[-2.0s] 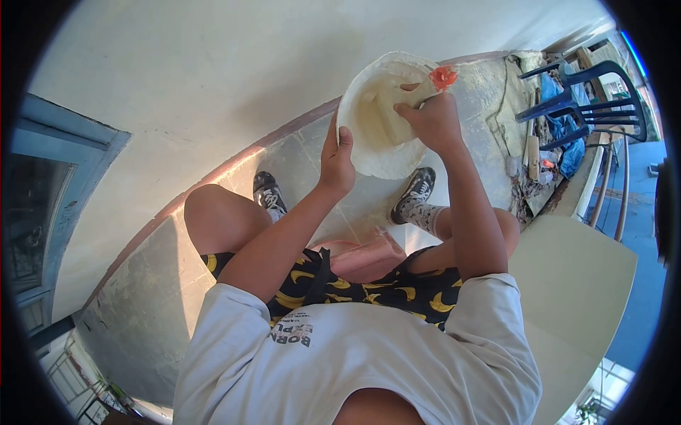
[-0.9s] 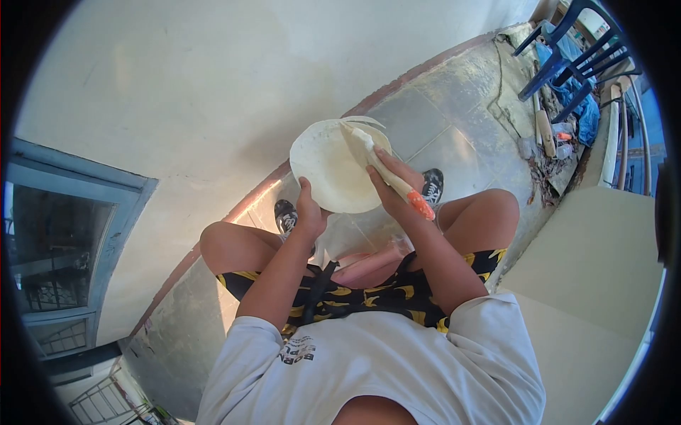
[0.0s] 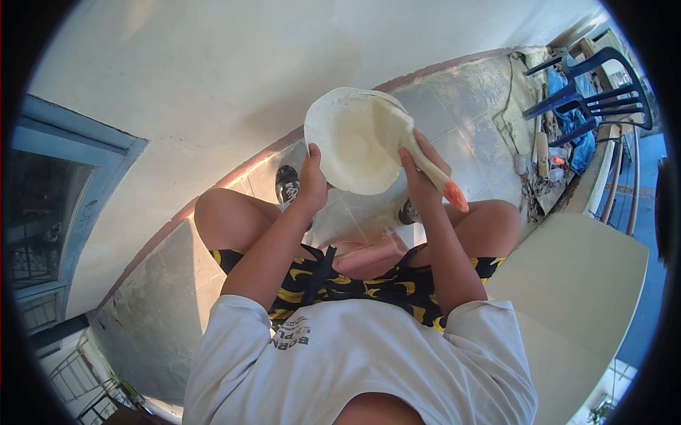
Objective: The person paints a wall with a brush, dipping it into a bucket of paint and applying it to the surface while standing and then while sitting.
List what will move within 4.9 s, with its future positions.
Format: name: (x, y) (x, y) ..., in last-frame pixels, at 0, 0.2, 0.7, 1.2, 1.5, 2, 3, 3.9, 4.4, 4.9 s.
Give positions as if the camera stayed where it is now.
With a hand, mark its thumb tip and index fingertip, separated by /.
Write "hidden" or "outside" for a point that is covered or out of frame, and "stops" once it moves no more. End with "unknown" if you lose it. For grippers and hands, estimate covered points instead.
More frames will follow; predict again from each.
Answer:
white paint bucket: (355, 141) (347, 145) (340, 146) (332, 168) (330, 167) (318, 165) (304, 162) stops
wide paintbrush with orange-tipped handle: (414, 150) (397, 153) (397, 147) (406, 104) (386, 92) (384, 87) (400, 69) (386, 105) (398, 96) (378, 99)
left hand: (310, 142)/(329, 142) (304, 146)/(324, 144) (299, 151)/(317, 149) (291, 172)/(303, 170) (292, 169)/(302, 171) (283, 167)/(294, 169) (270, 170)/(279, 169) (270, 166)/(279, 165) unknown
right hand: (403, 152)/(414, 131) (394, 158)/(405, 138) (393, 147)/(403, 130) (409, 102)/(417, 99) (383, 86)/(392, 87) (383, 82)/(394, 83) (398, 65)/(409, 63) (386, 101)/(396, 102) (398, 93)/(409, 94) (376, 96)/(386, 97)

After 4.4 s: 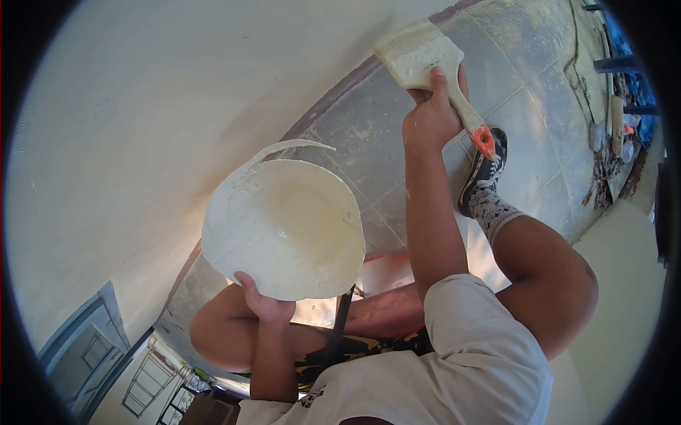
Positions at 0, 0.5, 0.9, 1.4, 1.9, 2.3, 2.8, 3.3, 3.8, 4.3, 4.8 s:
wide paintbrush with orange-tipped handle: (438, 74) (399, 69) (408, 88) (416, 79) (396, 73) (412, 82) (424, 71) (443, 59) (433, 42) (457, 16) outside
right hand: (438, 72)/(458, 64) (394, 66)/(414, 61) (404, 83)/(423, 77) (407, 72)/(428, 67) (390, 70)/(410, 64) (407, 76)/(426, 71) (420, 63)/(439, 60) (434, 52)/(454, 49) (432, 37)/(452, 33) (455, 5)/(472, 2) outside

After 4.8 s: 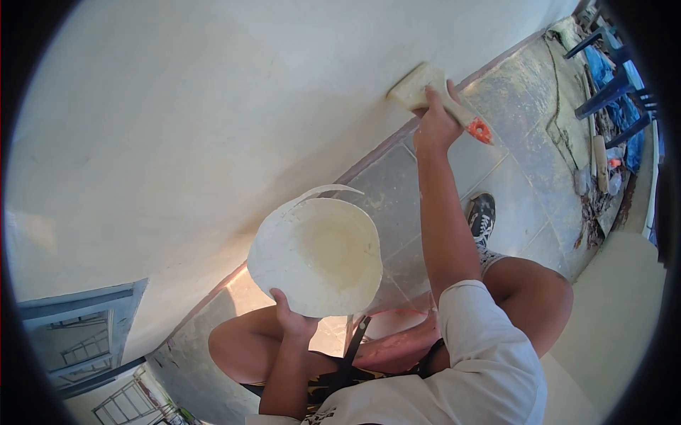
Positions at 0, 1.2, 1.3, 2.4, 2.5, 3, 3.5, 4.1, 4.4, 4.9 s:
white paint bucket: (315, 255) (307, 262) (306, 263) (310, 267) (313, 265) (311, 270) (298, 281) (276, 310) (279, 303) (304, 278)
wide paintbrush with orange-tipped handle: (436, 97) (444, 89) (412, 129) (393, 116) (354, 75) (323, 45) (300, 315) (276, 290) (276, 292) (315, 348)
right hand: (433, 95)/(447, 89) (429, 83)/(454, 64) (408, 111)/(431, 98) (376, 82)/(415, 63) (339, 59)/(387, 39) (284, 39)/(350, 6) (283, 325)/(276, 273) (269, 301)/(255, 267) (269, 303)/(257, 270) (312, 348)/(296, 335)

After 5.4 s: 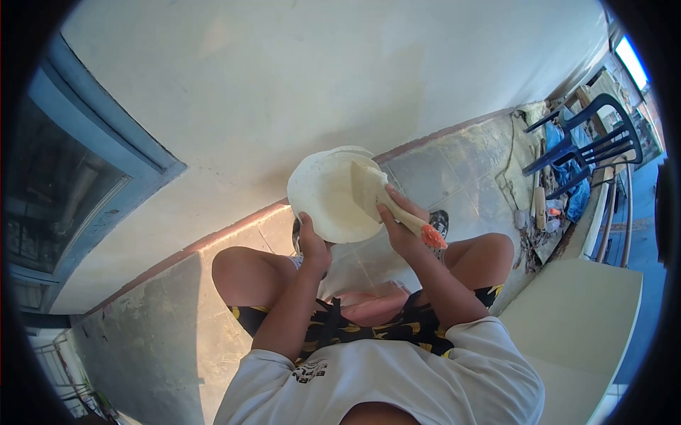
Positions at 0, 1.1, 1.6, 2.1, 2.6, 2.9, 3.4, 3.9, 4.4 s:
wide paintbrush with orange-tipped handle: (389, 202) (432, 98) (445, 75) (444, 74) outside (436, 80) (454, 65) (460, 53) (468, 38)
right hand: (379, 209)/(383, 190) (431, 84)/(445, 81) (444, 70)/(457, 67) (441, 69)/(455, 66) outside (433, 67)/(446, 65) (455, 46)/(469, 45) (458, 40)/(470, 37) (460, 30)/(472, 26)

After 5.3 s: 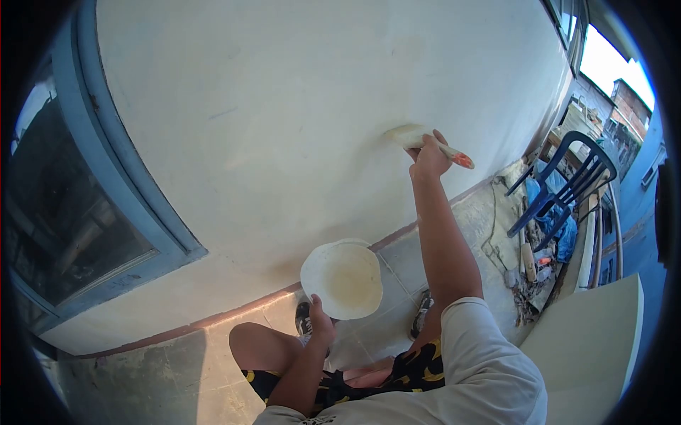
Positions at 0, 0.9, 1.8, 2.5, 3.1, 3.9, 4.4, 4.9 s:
white paint bucket: (342, 279) (348, 278) (351, 277) (364, 268) (370, 267) (367, 266) (366, 271) (373, 274)
wide paintbrush with orange-tipped handle: (428, 142) (474, 4) (421, 60) (403, 248) (381, 250) (379, 249) (405, 264) (387, 257)
left hand: (313, 294)/(323, 289) (319, 291)/(329, 286) (320, 291)/(331, 284) (333, 285)/(339, 275) (337, 288)/(346, 277) (337, 288)/(343, 277) (335, 287)/(340, 277) (342, 292)/(349, 280)
right hand: (425, 127)/(432, 120) outside (419, 53)/(427, 45) (398, 253)/(394, 237) (378, 255)/(374, 240) (375, 256)/(371, 241) (401, 267)/(404, 246) (383, 262)/(380, 248)

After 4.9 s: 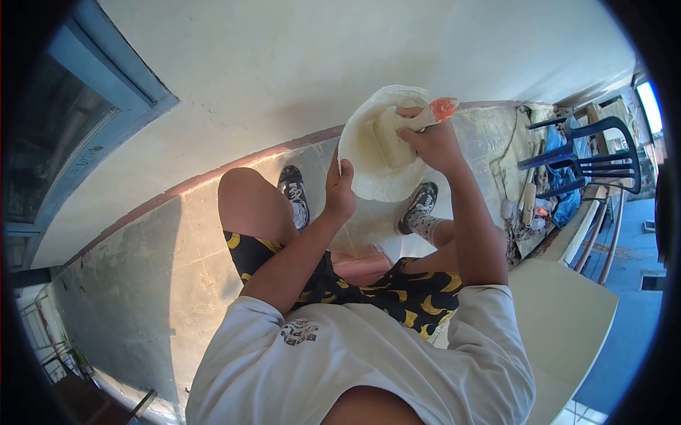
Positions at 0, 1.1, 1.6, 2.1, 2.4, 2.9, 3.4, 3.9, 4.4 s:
white paint bucket: (385, 143) hidden (372, 143) (368, 150) (369, 150) (377, 153) stops
wide paintbrush with orange-tipped handle: (409, 127) (400, 124) (404, 159) (407, 167) (422, 160) (424, 164) (422, 170) (429, 173) (439, 170)
right hand: (402, 131)/(402, 114) (394, 129)/(393, 112) (402, 161)/(408, 139) (404, 168)/(411, 150) (426, 164)/(422, 155) (413, 171)/(420, 159) (414, 175)/(420, 163) (417, 176)/(421, 167) (436, 170)/(436, 164)

